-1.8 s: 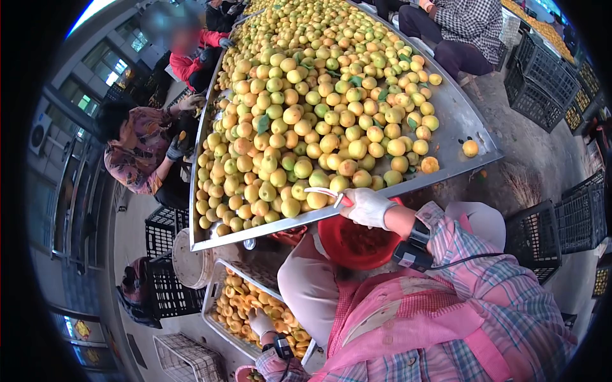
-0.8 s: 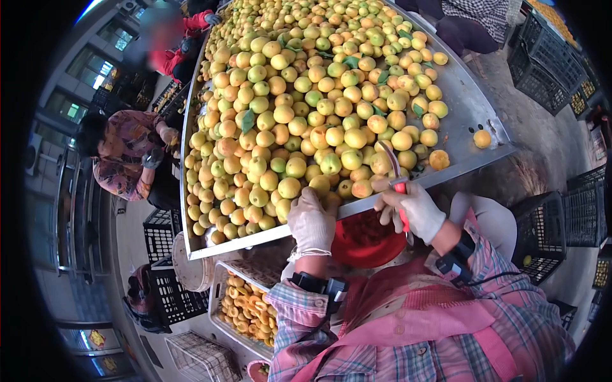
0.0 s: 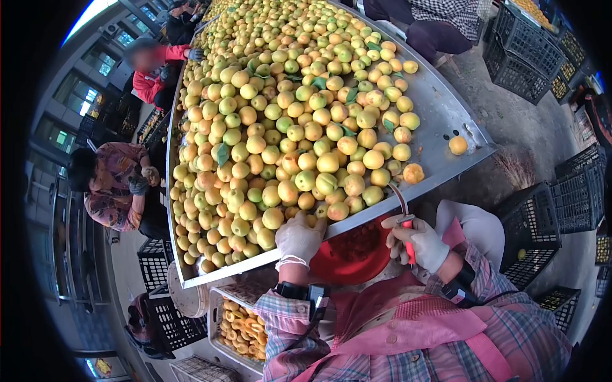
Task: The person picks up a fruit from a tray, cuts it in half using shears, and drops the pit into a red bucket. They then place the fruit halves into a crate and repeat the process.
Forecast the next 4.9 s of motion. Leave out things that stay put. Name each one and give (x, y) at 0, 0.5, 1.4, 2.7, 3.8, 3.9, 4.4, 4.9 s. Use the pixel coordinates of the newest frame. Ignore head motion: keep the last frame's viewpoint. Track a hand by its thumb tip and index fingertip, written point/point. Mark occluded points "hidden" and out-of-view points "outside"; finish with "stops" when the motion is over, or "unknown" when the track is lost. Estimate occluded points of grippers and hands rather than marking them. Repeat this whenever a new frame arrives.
red-handled curved cutting tool: (406, 223) (405, 223) (361, 254) (406, 256) (405, 273) (404, 271) (399, 270) (391, 268)
yellow-green apricot: (311, 221) (307, 216) (347, 276) (369, 274) (386, 284) (382, 282) (379, 282) (367, 276)
left hand: (321, 219)/(303, 214) (321, 225)/(292, 197) (357, 295)/(347, 249) (373, 296)/(368, 249) (393, 305)/(383, 254) (398, 300)/(375, 255) (400, 299)/(375, 250) (393, 287)/(357, 249)
right hand: (397, 229)/(386, 225) (394, 230)/(384, 228) (362, 267)/(352, 243) (404, 270)/(405, 260) (398, 286)/(400, 266) (397, 286)/(403, 267) (392, 281)/(396, 264) (382, 280)/(384, 263)

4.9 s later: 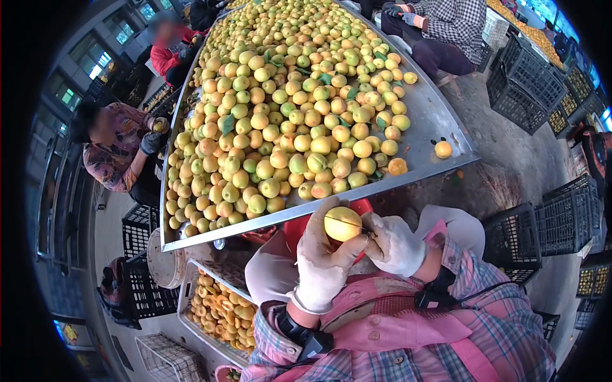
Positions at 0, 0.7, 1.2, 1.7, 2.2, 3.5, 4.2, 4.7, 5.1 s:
red-handled curved cutting tool: (365, 230) (364, 235) (360, 241) (360, 249) (355, 270) (344, 260) (344, 268) (329, 262) (341, 276)
yellow-green apricot: (342, 223) (339, 233) (335, 235) (337, 240) (343, 269) (328, 252) (326, 258) (234, 298) (246, 325)
left hand: (365, 238)/(336, 203) (354, 249)/(337, 209) (357, 251)/(335, 216) (364, 246)/(348, 232) (362, 267)/(359, 259) (339, 260)/(334, 250) (324, 269)/(332, 256) (233, 304)/(238, 295) (250, 319)/(253, 319)
right hand: (357, 241)/(359, 225) (352, 247)/(354, 230) (347, 251)/(347, 232) (343, 263)/(324, 218) (354, 288)/(330, 256) (330, 272)/(322, 242) (325, 276)/(315, 242) (317, 270)/(306, 244) (339, 269)/(327, 275)

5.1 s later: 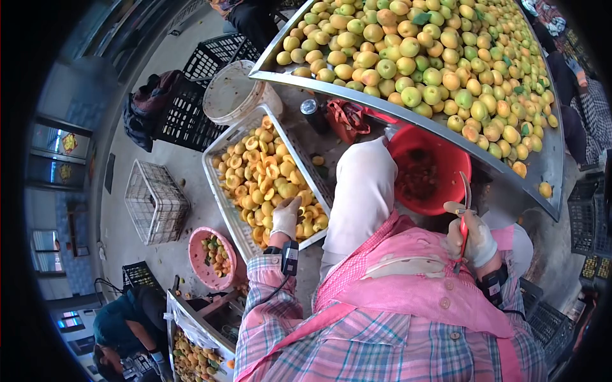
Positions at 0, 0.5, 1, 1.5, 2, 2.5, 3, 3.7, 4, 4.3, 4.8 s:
red-handled curved cutting tool: (465, 216) (520, 188) (559, 216) (543, 227) (565, 208) (566, 222) (557, 234) (561, 219) (529, 224) (546, 220) (554, 210)
yellow-green apricot: (288, 203) (368, 176) (475, 202) (475, 206) (477, 207) (474, 212) (477, 221) (485, 217) (462, 228) (461, 231) (473, 236)
left hand: (299, 199)/(298, 201) (382, 187)/(372, 154) (491, 219)/(485, 200) (491, 222)/(485, 205) (485, 221)/(486, 204) (484, 228)/(484, 214) (487, 240)/(488, 231) (486, 179)/(493, 211) (472, 227)/(476, 207) (461, 245)/(476, 221) (479, 261)/(485, 234)
right hand: (471, 208)/(448, 206) (512, 176)/(507, 200) (535, 194)/(536, 194) (519, 198)/(523, 203) (559, 182)/(547, 209) (555, 204)/(550, 212) (538, 226)/(531, 230) (553, 199)/(534, 219) (493, 202)/(498, 215) (523, 213)/(519, 220) (552, 197)/(532, 225)

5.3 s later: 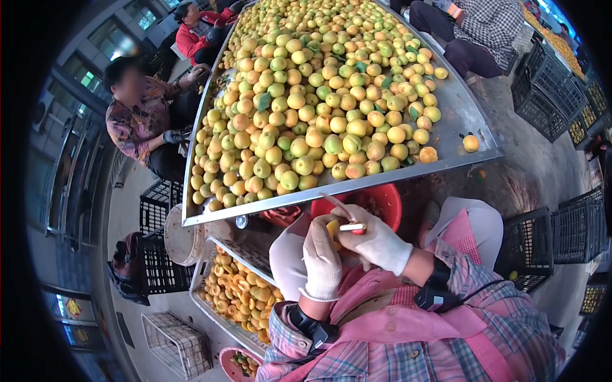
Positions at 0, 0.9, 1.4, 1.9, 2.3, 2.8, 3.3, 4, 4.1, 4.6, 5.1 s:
red-handled curved cutting tool: (355, 224) (367, 180) (309, 134) (320, 145) (355, 181) (382, 206) (381, 216) (382, 230) (384, 232) (393, 225) (395, 225)
yellow-green apricot: (333, 230) (241, 261) hidden hidden hidden hidden hidden hidden hidden hidden hidden
yellow-orange apricot: (315, 138) (315, 138) (307, 149) (297, 164) (325, 199) (343, 210) (349, 225) (353, 228) (358, 228) (367, 219) (369, 218)
left hand: (315, 224)/(336, 221) (225, 255)/(240, 252) (243, 284)/(243, 282) (267, 216)/(260, 200) (344, 214)/(326, 184) (334, 222)/(345, 190) (349, 244)/(351, 208) (362, 245)/(358, 211) (371, 244)/(363, 209) (382, 228)/(369, 201) (391, 230)/(373, 203)
right hand: (340, 239)/(331, 215) (354, 189)/(354, 190) (308, 141)/(312, 129) (304, 149)/(308, 167) (348, 181)/(340, 191) (379, 212)/(364, 184) (382, 227)/(367, 186) (375, 242)/(368, 200) (375, 243)/(370, 199) (381, 235)/(380, 189) (384, 238)/(379, 191)

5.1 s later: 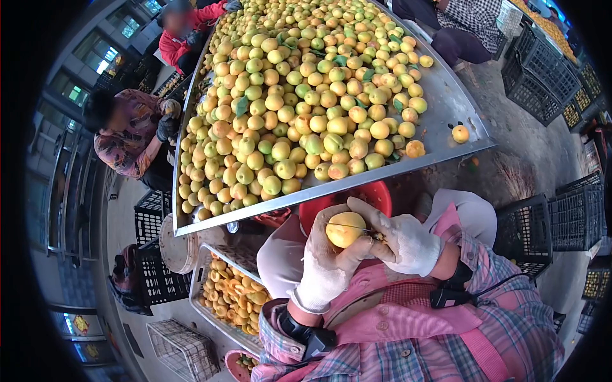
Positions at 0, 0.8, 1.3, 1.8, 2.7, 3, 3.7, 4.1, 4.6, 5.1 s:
red-handled curved cutting tool: (375, 233) (372, 233) (371, 231) (371, 235) (368, 238) (368, 251) (381, 280) (373, 249) (374, 246) (374, 243)
yellow-orange apricot: (345, 229) (343, 226) (344, 225) (342, 229) (343, 233) (348, 246) (357, 282) (345, 245) (342, 239) (341, 238)
left hand: (369, 241)/(350, 211) (343, 242)/(345, 208) (350, 242)/(347, 208) (359, 247)/(348, 206) (367, 237)/(338, 220) (371, 250)/(358, 233) (378, 282)/(370, 271) (357, 263)/(348, 228) (359, 257)/(340, 222) (356, 252)/(337, 220)
right hand: (365, 246)/(356, 199) (358, 244)/(355, 196) (356, 243)/(353, 194) (356, 246)/(352, 197) (354, 246)/(343, 198) (358, 266)/(332, 229) (372, 298)/(342, 275) (358, 267)/(345, 219) (359, 260)/(348, 210) (362, 258)/(349, 210)

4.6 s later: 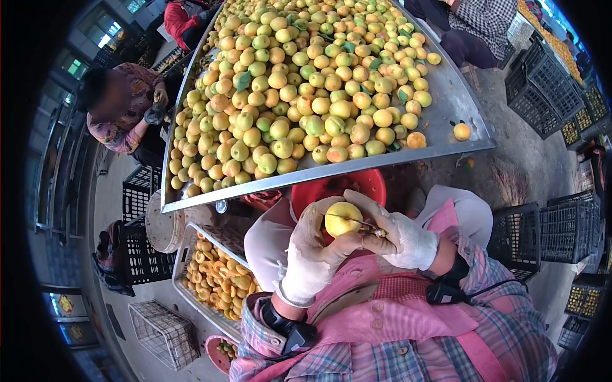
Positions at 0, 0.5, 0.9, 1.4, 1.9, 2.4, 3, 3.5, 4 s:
red-handled curved cutting tool: (376, 230) (376, 227) (374, 230) (371, 227) (366, 227) (364, 232) (374, 262) (357, 232) (357, 228)
yellow-orange apricot: (343, 220) (342, 219) (337, 220) (335, 216) (338, 218) (342, 227) (352, 259) (338, 222) (339, 214)
left hand: (361, 240)/(341, 202) (358, 235)/(338, 200) (343, 239)/(334, 201) (351, 233)/(336, 198) (353, 227)/(333, 208) (368, 233)/(341, 216) (368, 267)/(349, 242) (351, 227)/(336, 213) (348, 218)/(338, 205)
right hand: (359, 244)/(351, 189) (362, 241)/(352, 189) (358, 247)/(348, 188) (355, 241)/(347, 185) (351, 240)/(342, 188) (355, 250)/(330, 205) (361, 279)/(336, 248) (346, 246)/(330, 209) (344, 236)/(333, 201)

